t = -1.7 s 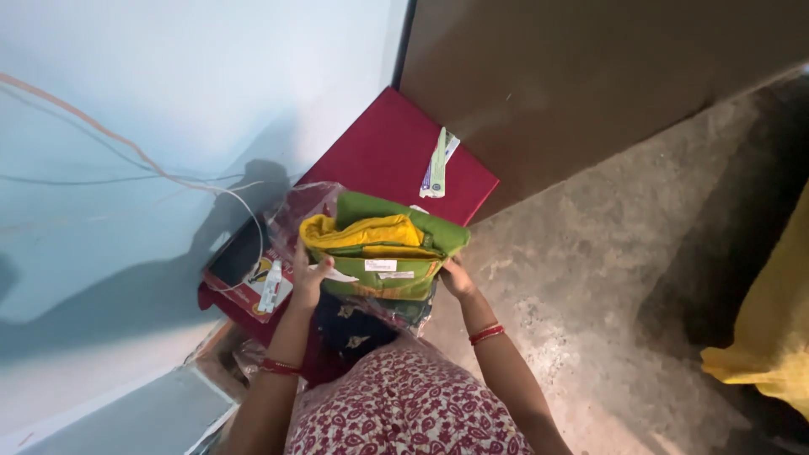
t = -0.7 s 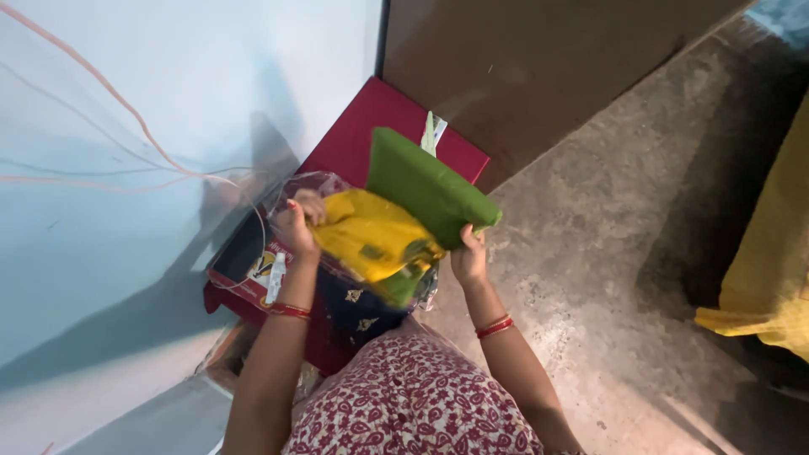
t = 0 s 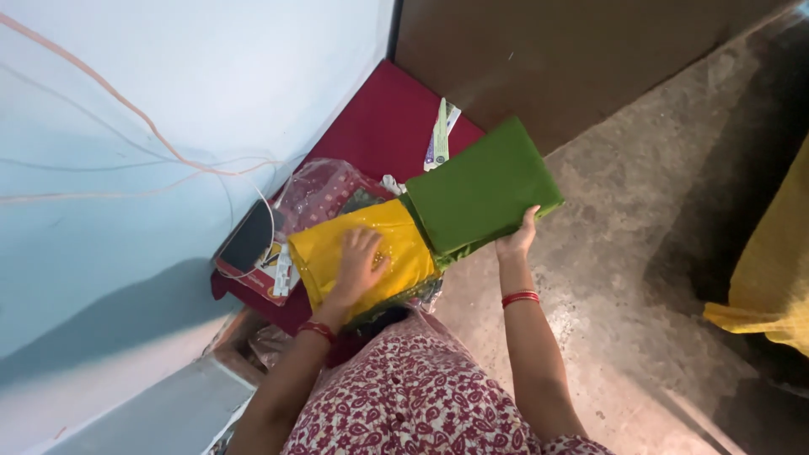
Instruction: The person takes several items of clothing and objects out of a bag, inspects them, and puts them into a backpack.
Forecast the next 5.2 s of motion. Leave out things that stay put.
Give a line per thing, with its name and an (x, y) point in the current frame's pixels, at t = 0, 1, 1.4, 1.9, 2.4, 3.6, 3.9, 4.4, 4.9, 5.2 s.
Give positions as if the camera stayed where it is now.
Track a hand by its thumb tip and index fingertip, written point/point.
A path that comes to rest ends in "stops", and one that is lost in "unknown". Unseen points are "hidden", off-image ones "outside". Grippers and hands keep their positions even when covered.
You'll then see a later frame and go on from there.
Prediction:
green folded garment with gold embroidery: (478, 196) (471, 207) (465, 209) (475, 194) (401, 206) (367, 254) (364, 253) (378, 181) (358, 223) (360, 223)
yellow folded cloth: (362, 257) (355, 256) (345, 252) (358, 254) (351, 253) (312, 230) (308, 222) hidden hidden hidden
left hand: (389, 257)/(381, 235) (421, 288)/(403, 244) (399, 264)/(387, 239) (425, 270)/(416, 239) (378, 264)/(384, 250) (334, 276)/(307, 279) (328, 271)/(308, 267) (330, 200)/(307, 170) (303, 268)/(284, 258) (342, 319)/(327, 302)
right hand: (540, 205)/(520, 191) (526, 209)/(517, 207) (523, 213)/(513, 208) (524, 201)/(512, 199) (428, 243)/(429, 227) (425, 237)/(434, 220) (419, 243)/(429, 226) (439, 219)/(435, 210) (404, 262)/(416, 252) (407, 260)/(434, 239)

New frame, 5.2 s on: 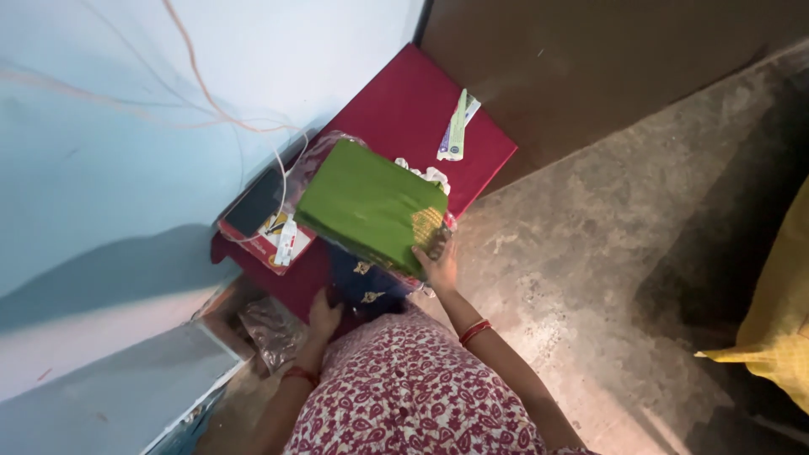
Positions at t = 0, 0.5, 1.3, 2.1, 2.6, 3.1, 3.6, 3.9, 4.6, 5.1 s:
printed paper leaflets: (456, 126) (456, 126) (456, 126) (456, 126) (425, 130) (422, 172) (428, 182) (408, 185) (377, 201) (372, 211)
small maroon patterned rag: hidden (351, 314) (413, 264) (447, 194) (467, 183) (446, 228) (440, 229) (437, 233) (411, 156) (472, 141)
left hand: (342, 300)/(328, 282) (344, 296)/(344, 289) (419, 286)/(415, 255) (421, 209)/(412, 178) (415, 195)/(405, 175) (432, 184)/(429, 178) (426, 188)/(428, 190) (403, 184)/(402, 186) (374, 200)/(365, 194) (372, 211)/(362, 217)
right hand: (415, 248)/(444, 230) (404, 273)/(416, 240) (417, 268)/(414, 255) (446, 171)/(453, 156) (444, 178)/(452, 148) (448, 215)/(445, 202) (442, 207)/(441, 199) (438, 203)/(435, 198) (416, 175)/(402, 163) (463, 151)/(463, 135)

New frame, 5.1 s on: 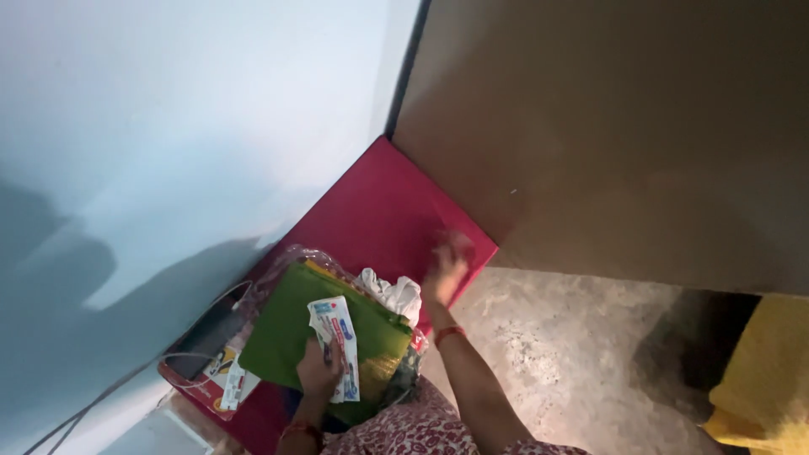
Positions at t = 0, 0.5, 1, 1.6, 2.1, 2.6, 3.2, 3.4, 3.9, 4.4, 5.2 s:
printed paper leaflets: (335, 346) (334, 347) (332, 349) (333, 348) (332, 339) (331, 339) (342, 331) (344, 340) (374, 359) (343, 382) (342, 349)
small maroon patterned rag: (450, 250) (454, 240) (382, 227) (430, 214) (442, 261) (489, 308) (461, 333) (436, 364) (407, 394) (391, 428) (400, 389)
left hand: (336, 342)/(326, 346) (334, 345)/(325, 343) (334, 346)/(323, 343) (335, 345)/(323, 341) (335, 337)/(324, 332) (332, 334)/(322, 334) (338, 326)/(333, 322) (343, 335)/(334, 328) (360, 354)/(365, 344) (336, 344)/(328, 333) (320, 336)/(307, 329)
right hand: (441, 260)/(440, 245) (452, 245)/(454, 231) (388, 249)/(373, 232) (429, 238)/(428, 197) (436, 284)/(431, 264) (475, 313)/(479, 295) (466, 315)/(460, 322) (419, 335)/(423, 345) (382, 366)/(381, 366) (367, 447)/(367, 388) (389, 358)/(395, 356)

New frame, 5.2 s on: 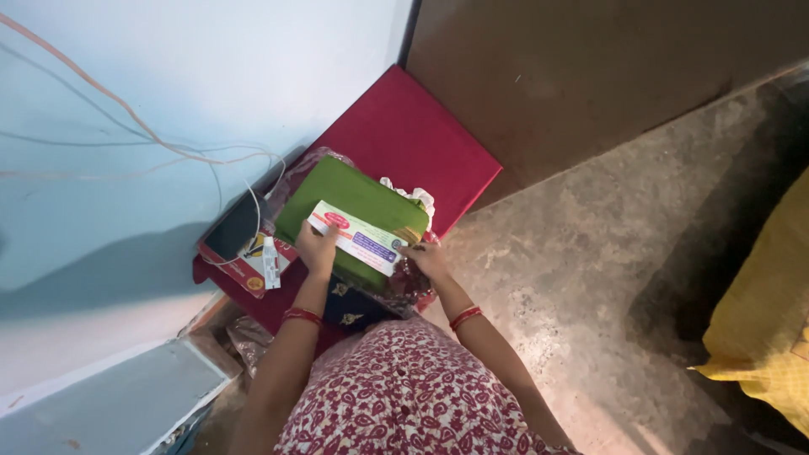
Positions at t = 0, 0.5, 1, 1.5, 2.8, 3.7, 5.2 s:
green folded garment with gold embroidery: (350, 219) (350, 219) (350, 221) (354, 197) (421, 134) (411, 120) (414, 118)
printed paper leaflets: (358, 238) (359, 240) (354, 235) (375, 196) hidden hidden hidden
small maroon patterned rag: (410, 281) (409, 288) (405, 277) (426, 246) (442, 205) (429, 190) (437, 280)
clear plastic packet of red and green clothes: (298, 177) (298, 177) (298, 177) (298, 177) (298, 177) (298, 177) (357, 233)
left hand: (338, 224)/(325, 220) (347, 249)/(351, 230) (351, 282)/(357, 245) (356, 228)/(376, 202) (419, 143)/(413, 119) (397, 167)/(365, 150) (322, 244)/(297, 247)
right hand: (399, 249)/(405, 254) (398, 250)/(402, 247) (398, 242)/(396, 245) (411, 261)/(435, 205) (453, 179)/(451, 184) (445, 166)/(451, 159) (429, 267)/(428, 257)

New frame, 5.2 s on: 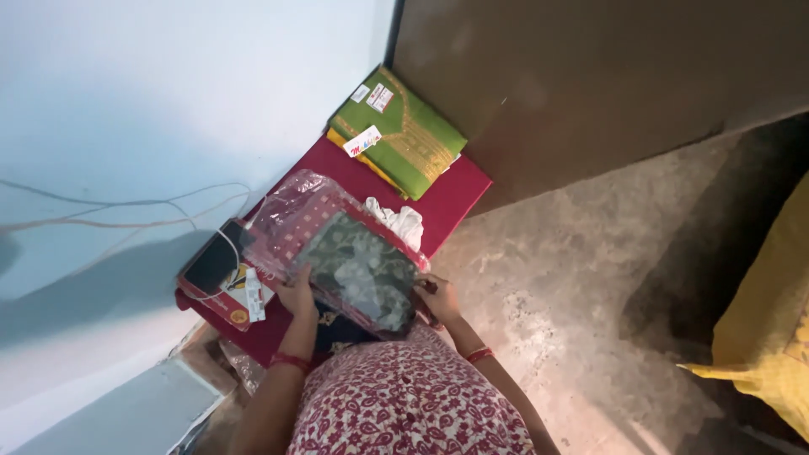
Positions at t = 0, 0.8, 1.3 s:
small maroon patterned rag: (426, 301) (444, 290) (465, 268)
clear plastic packet of red and green clothes: (341, 253) (368, 225) (399, 226)
left hand: (306, 265)/(280, 267) (394, 267)/(387, 258) (360, 230)/(344, 200)
right hand: (417, 287)/(415, 277) (390, 269)/(390, 243) (457, 241)/(457, 238)

